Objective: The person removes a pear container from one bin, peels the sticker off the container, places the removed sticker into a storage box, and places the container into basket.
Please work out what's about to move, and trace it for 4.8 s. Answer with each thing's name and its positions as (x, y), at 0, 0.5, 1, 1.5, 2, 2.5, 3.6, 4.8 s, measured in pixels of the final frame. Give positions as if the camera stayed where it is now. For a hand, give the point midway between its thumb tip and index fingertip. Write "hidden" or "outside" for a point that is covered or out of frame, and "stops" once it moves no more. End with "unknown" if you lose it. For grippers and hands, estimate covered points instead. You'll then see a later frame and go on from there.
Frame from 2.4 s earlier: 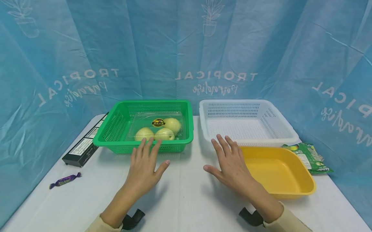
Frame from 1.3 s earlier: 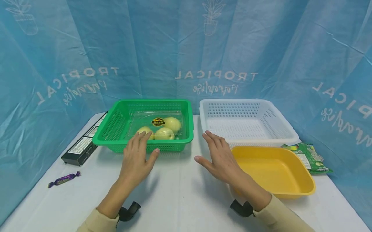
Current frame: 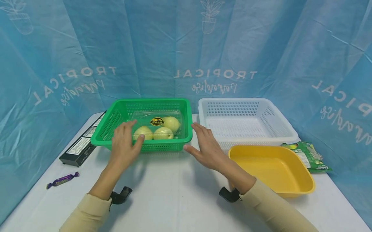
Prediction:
left hand: (136, 127) (132, 123) (129, 120) (126, 118) (128, 118) (131, 118) (132, 119) (133, 121)
right hand: (184, 134) (182, 131) (182, 130) stops

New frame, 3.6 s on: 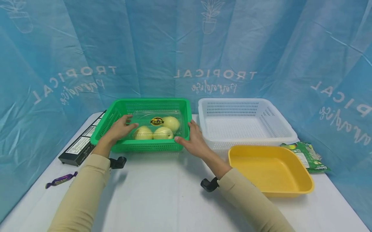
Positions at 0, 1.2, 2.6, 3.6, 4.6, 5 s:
left hand: (132, 119) (133, 121) (132, 117) (134, 111) stops

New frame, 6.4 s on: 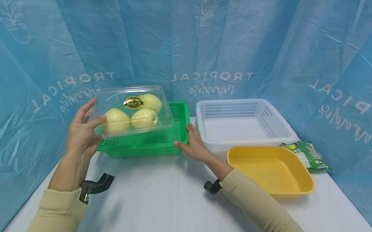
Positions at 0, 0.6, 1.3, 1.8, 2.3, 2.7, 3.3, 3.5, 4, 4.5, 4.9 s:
clear plastic container of pears: (133, 111) (128, 120) (133, 135) (137, 147) (139, 155) (141, 164) (142, 178) (143, 182) (147, 189) (150, 193) (153, 194)
black and gold sticker: (133, 102) (129, 110) (133, 126) (138, 137) (140, 145) (142, 155) (144, 168) (145, 172) (148, 179) (152, 182) (155, 183)
left hand: (98, 107) (89, 117) (87, 136) (90, 146) (91, 155) (92, 163) (97, 176) (100, 177) (108, 183) (114, 185) (119, 185)

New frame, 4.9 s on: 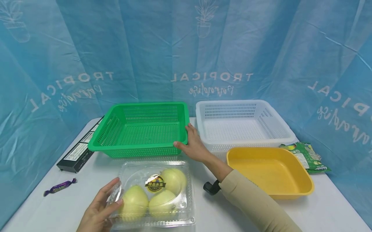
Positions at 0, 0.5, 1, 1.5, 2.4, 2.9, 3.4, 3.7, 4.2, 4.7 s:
clear plastic container of pears: (153, 195) (160, 193) (165, 193) (169, 192) stops
black and gold sticker: (155, 184) (162, 182) (166, 182) (170, 181) stops
left hand: (118, 185) (126, 185) (131, 185) (136, 185) (138, 183) stops

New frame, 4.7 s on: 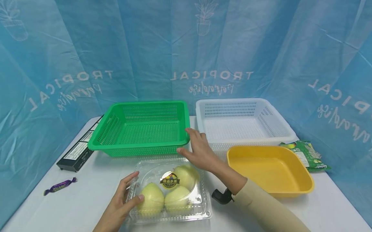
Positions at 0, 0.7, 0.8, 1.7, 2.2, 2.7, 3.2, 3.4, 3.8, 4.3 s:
right hand: (178, 138) (170, 154) (169, 156) (163, 170) (163, 172) (163, 175) (164, 177) stops

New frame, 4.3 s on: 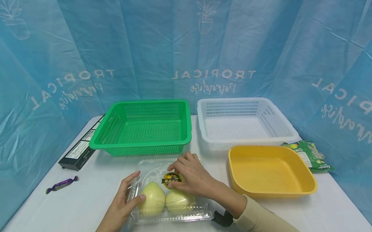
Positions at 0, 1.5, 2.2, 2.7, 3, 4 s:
black and gold sticker: (171, 179) (170, 178) (183, 163) (198, 154) (204, 153) (215, 153)
right hand: (165, 178) (168, 176) (181, 162) (195, 154) (201, 153) (211, 154)

